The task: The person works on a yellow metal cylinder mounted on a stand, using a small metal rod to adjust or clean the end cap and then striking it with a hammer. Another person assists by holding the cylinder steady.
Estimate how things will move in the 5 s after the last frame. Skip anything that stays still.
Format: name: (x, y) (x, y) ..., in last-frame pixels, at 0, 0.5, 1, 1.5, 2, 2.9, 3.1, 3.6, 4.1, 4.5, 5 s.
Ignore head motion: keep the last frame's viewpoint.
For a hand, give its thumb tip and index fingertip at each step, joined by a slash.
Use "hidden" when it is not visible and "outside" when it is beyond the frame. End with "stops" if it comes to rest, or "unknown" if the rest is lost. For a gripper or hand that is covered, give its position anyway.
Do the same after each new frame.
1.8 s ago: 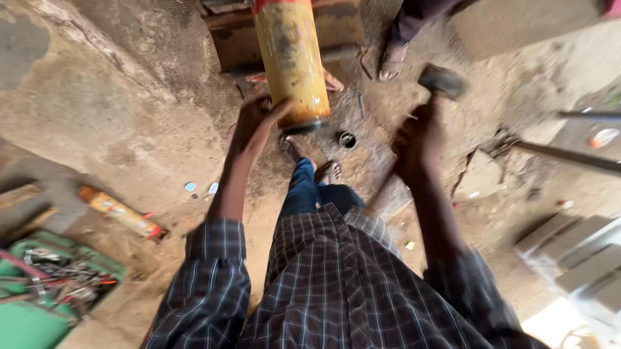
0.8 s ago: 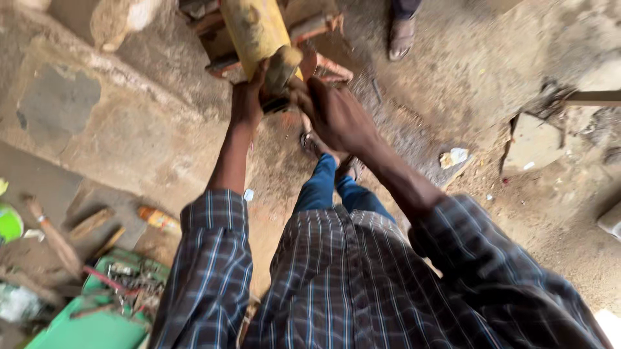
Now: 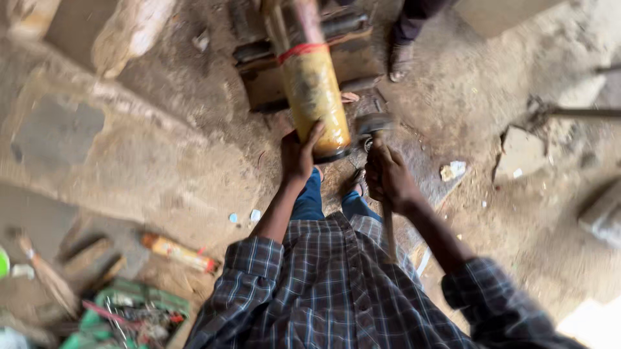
yellow metal cylinder: (309, 76) (327, 78) (331, 81) (320, 84) (307, 83) (308, 80) (312, 79) (315, 74) (315, 79) (303, 82) (318, 87)
wooden-handled hammer: (380, 165) (380, 87) (385, 130) (382, 176) (389, 184) (381, 180) (429, 173) (444, 179) (415, 173) (392, 195) (445, 179)
black round end cap: (333, 155) (348, 165) (347, 170) (336, 169) (326, 165) (326, 162) (328, 163) (336, 159) (339, 161) (322, 168) (338, 172)
left hand: (318, 124)/(320, 128) (347, 154)/(344, 157) (344, 162)/(340, 159) (323, 157)/(328, 158) (323, 161)/(322, 164) (318, 156)/(314, 160) (314, 159)/(314, 163) (332, 157)/(325, 157) (328, 159)/(323, 162) (314, 164)/(313, 161) (327, 167)/(324, 171)
right hand: (386, 140)/(381, 154) (356, 89)/(359, 81) (376, 138)/(380, 127) (378, 167)/(380, 150) (384, 157)/(377, 161) (379, 177)/(382, 162) (409, 159)/(400, 160) (441, 158)/(468, 129) (403, 153)/(414, 132) (379, 170)/(389, 135) (433, 152)/(465, 120)

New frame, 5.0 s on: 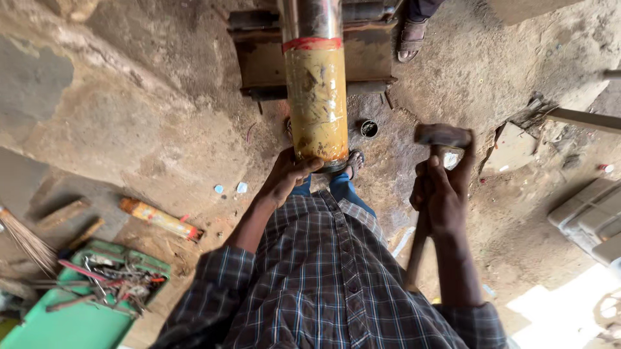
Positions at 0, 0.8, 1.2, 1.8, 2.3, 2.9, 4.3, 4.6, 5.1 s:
wooden-handled hammer: (432, 189) (378, 202) (432, 196) (419, 196) (423, 239) (419, 241) (391, 82) (400, 87) (400, 87)
black round end cap: (328, 168) (318, 173) (324, 177) (318, 179) (237, 76) (277, 61) hidden hidden hidden
left hand: (317, 163)/(313, 164) (307, 165)/(310, 164) (318, 171)/(313, 172) (308, 171)/(306, 170) (232, 67)/(243, 74) (271, 56)/(283, 60) (332, 171)/(277, 128) (331, 167)/(275, 124) (336, 172)/(282, 128)
right hand: (425, 162)/(462, 132) (378, 174)/(394, 148) (421, 185)/(454, 161) (408, 185)/(444, 149) (414, 224)/(442, 206) (407, 228)/(436, 209) (400, 91)/(380, 66) (410, 146)/(409, 148) (400, 232)/(395, 231)

